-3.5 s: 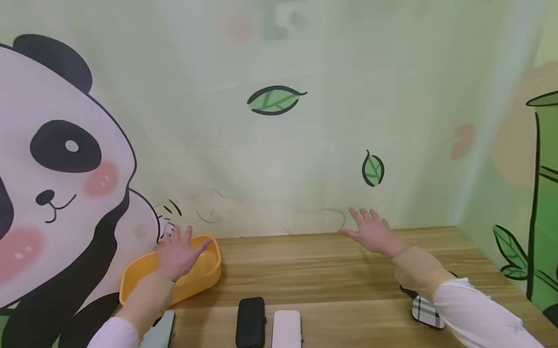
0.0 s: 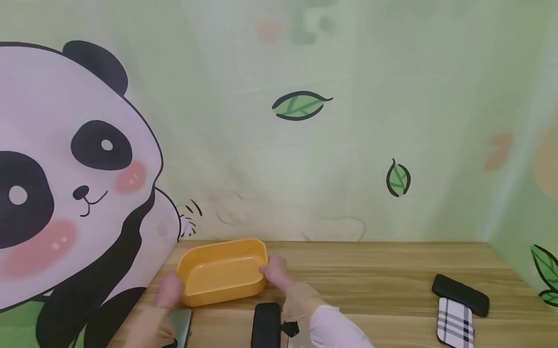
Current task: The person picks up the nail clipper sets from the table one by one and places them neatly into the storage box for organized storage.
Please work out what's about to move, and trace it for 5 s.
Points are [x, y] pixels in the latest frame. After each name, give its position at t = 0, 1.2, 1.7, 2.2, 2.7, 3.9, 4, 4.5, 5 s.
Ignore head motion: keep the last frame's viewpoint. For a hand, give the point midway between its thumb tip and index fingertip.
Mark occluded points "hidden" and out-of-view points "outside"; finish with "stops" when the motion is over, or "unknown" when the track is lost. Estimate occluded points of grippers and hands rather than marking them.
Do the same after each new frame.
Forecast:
yellow plastic storage box: [222, 273] [243, 268] [250, 266] [257, 265] [262, 264] [278, 262] [280, 263] [281, 263] [285, 263]
left hand: [182, 273] [206, 266] [211, 267] [217, 264] [222, 263] [237, 258] [238, 257] [240, 257] [243, 258]
right hand: [261, 262] [282, 257] [289, 258] [294, 258] [298, 259] [313, 258] [313, 258] stops

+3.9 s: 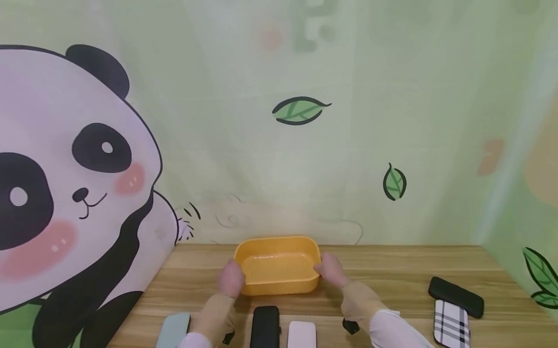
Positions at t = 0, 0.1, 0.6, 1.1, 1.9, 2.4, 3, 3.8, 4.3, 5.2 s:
yellow plastic storage box: [277, 265] [278, 266] [279, 266] [283, 265] [291, 264] [296, 264] [305, 263] [311, 264] [315, 266] [320, 267]
left hand: [236, 261] [236, 261] [238, 261] [242, 261] [249, 260] [254, 257] [264, 257] [268, 257] [271, 257] [275, 259]
right hand: [311, 261] [312, 261] [312, 261] [316, 261] [322, 260] [327, 259] [337, 261] [343, 262] [348, 263] [353, 266]

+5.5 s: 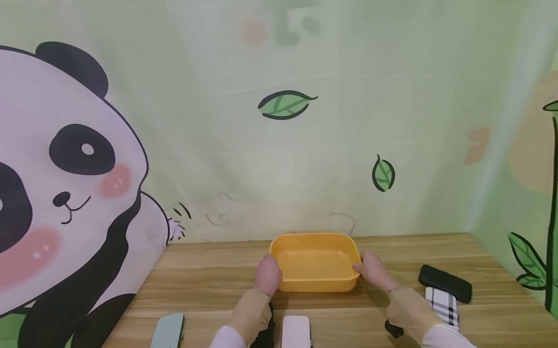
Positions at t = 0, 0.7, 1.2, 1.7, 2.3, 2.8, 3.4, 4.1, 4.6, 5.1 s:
right hand: [346, 259] [348, 261] [351, 263] [353, 264] [355, 266] [356, 266] [355, 266] [363, 239] [345, 250] [324, 288]

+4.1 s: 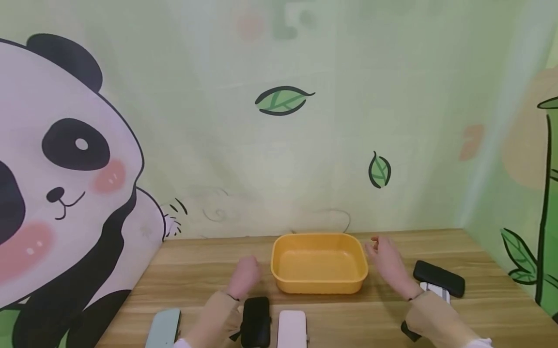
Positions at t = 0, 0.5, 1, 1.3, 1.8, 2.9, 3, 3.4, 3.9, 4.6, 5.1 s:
right hand: [359, 235] [341, 246] [320, 283] [313, 295] [311, 304] [307, 316] [307, 318] [303, 321] stops

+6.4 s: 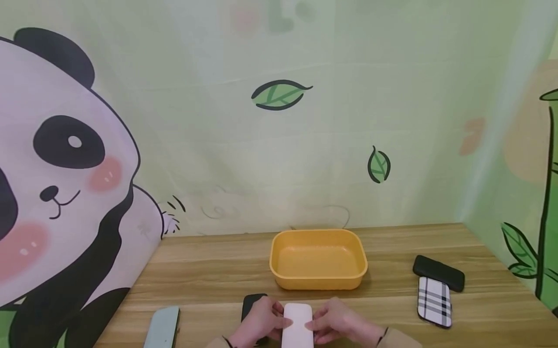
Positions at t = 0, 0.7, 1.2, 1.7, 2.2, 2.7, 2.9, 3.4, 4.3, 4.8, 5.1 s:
pale pink nail clipper case: [297, 327] [299, 319] [301, 307] [303, 297] [303, 289] [304, 281] [304, 279] [304, 275] [304, 271] [302, 267] [302, 266]
left hand: [286, 308] [287, 297] [289, 286] [290, 276] [290, 270] [290, 264] [291, 262] [291, 258] [291, 254] stops
right hand: [300, 315] [302, 301] [303, 290] [305, 281] [304, 274] [305, 267] [305, 265] [305, 261] [304, 256] stops

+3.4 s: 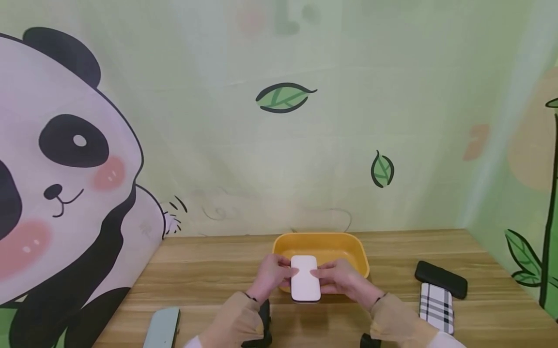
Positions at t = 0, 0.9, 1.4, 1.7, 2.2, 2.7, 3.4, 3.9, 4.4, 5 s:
pale pink nail clipper case: [305, 278] [305, 274] [303, 270] [303, 269] [303, 266] [302, 262] stops
left hand: [292, 261] [292, 257] [290, 254] [290, 253] [290, 250] [290, 247] stops
right hand: [306, 264] [306, 259] [304, 257] [304, 256] [304, 252] [303, 249] stops

